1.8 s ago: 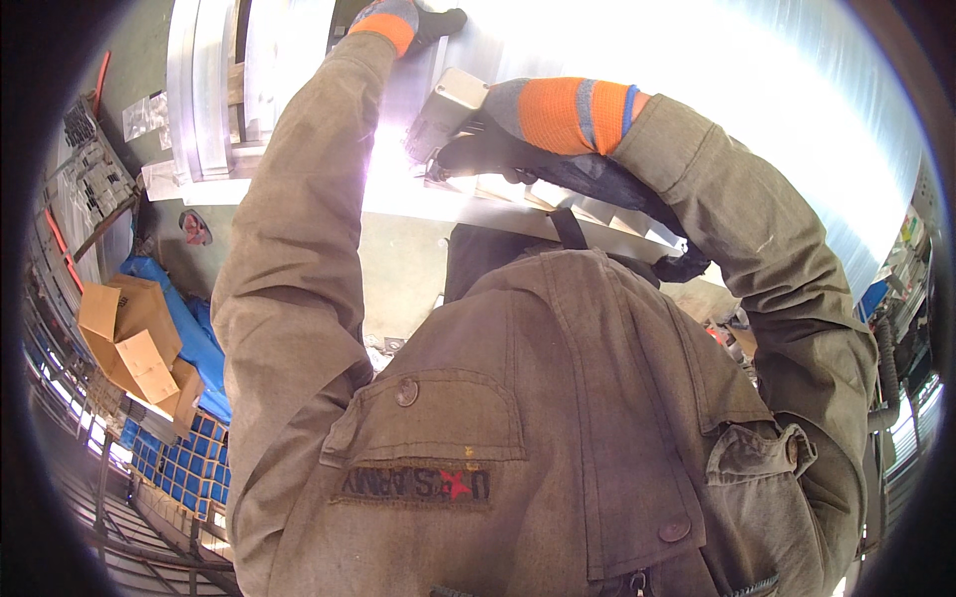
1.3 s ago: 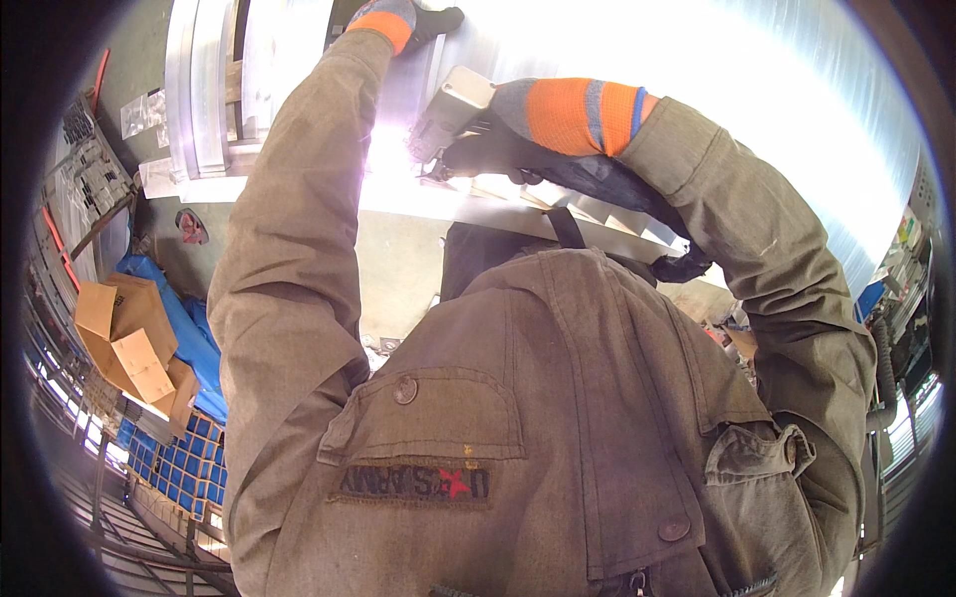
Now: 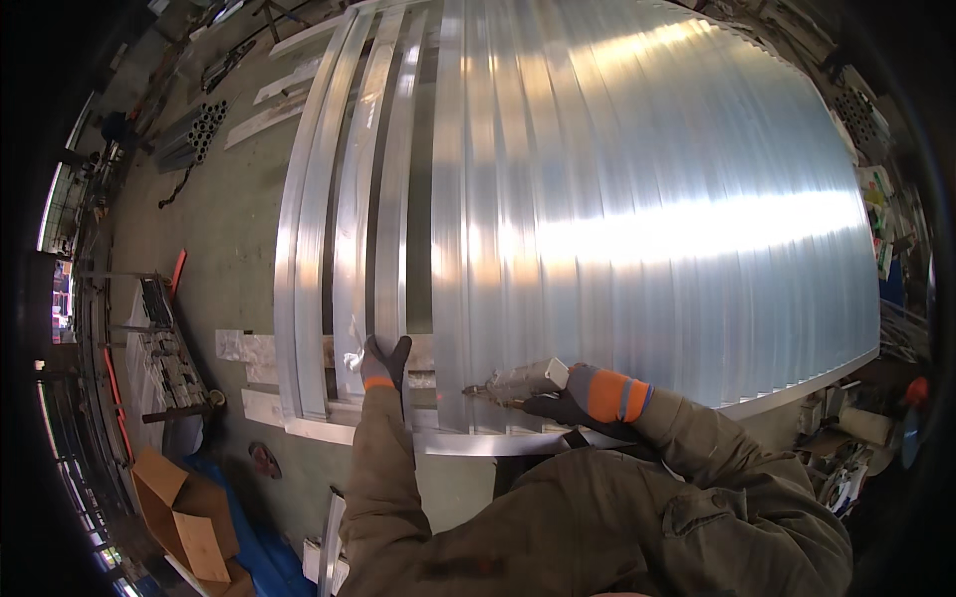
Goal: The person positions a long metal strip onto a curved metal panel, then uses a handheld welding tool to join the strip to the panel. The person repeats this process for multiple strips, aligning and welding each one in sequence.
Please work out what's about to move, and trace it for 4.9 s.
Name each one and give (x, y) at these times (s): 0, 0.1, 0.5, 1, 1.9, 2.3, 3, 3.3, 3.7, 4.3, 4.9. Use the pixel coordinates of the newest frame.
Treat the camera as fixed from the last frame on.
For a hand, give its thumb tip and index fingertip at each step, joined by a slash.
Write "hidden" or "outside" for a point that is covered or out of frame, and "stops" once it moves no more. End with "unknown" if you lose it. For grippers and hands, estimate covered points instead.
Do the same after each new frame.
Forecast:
handheld welding gun: (526, 382) (527, 382) (527, 379) (525, 378) (531, 382) (521, 382) (507, 364) (490, 361) (457, 366) (424, 384) (425, 387)
long aluminium strip: (394, 187) (396, 180) (403, 171) (407, 171) (409, 206) (415, 253) (421, 354) (422, 356) (420, 351) (412, 357) (413, 361)
left hand: (407, 339)/(370, 336) (411, 335)/(372, 329) (416, 316)/(379, 310) (419, 318)/(382, 317) (426, 305)/(381, 302) (417, 303)/(381, 287) (433, 307)/(391, 288) (429, 304)/(393, 285) (423, 302)/(392, 281) (418, 303)/(394, 281) (411, 303)/(394, 284)
right hand: (531, 403)/(530, 395) (531, 403)/(532, 395) (537, 402)/(550, 396) (537, 401)/(551, 394) (560, 403)/(558, 395) (546, 403)/(542, 394) (511, 388)/(512, 379) (487, 387)/(483, 370) (468, 398)/(476, 384) (459, 411)/(446, 398) (435, 412)/(451, 407)

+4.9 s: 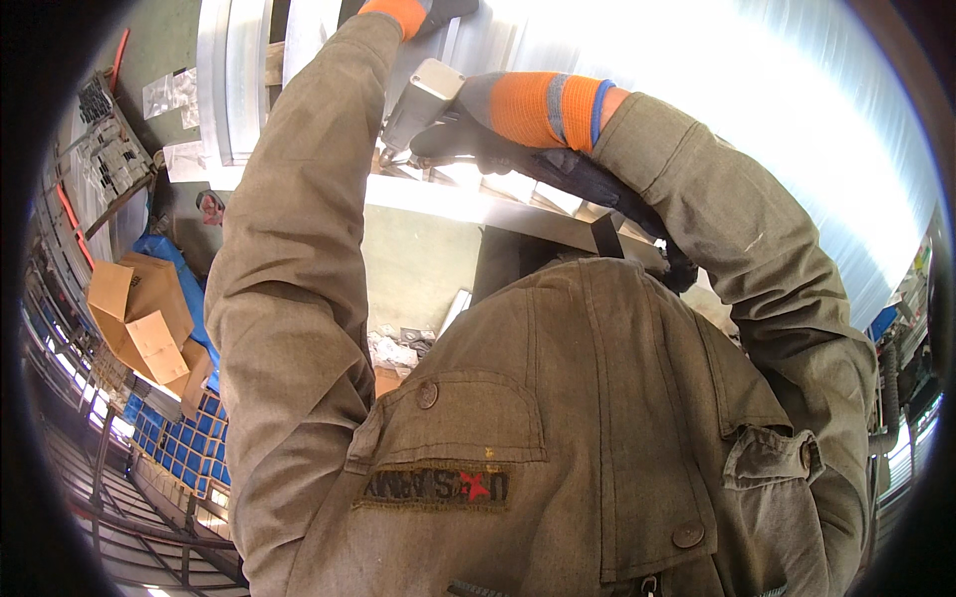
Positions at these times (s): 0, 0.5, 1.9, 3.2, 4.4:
handheld welding gun: (418, 107) (421, 107) (446, 110) (463, 115) (458, 125)
long aluminium strip: (403, 67) (404, 66) (408, 73) (350, 90) (350, 90)
left hand: outside outside outside (324, 22)/(303, 16) (218, 193)/(250, 174)
right hand: (429, 149)/(452, 144) (478, 157)/(450, 142) (452, 158)/(488, 155) (461, 156)/(473, 143) (459, 166)/(457, 147)

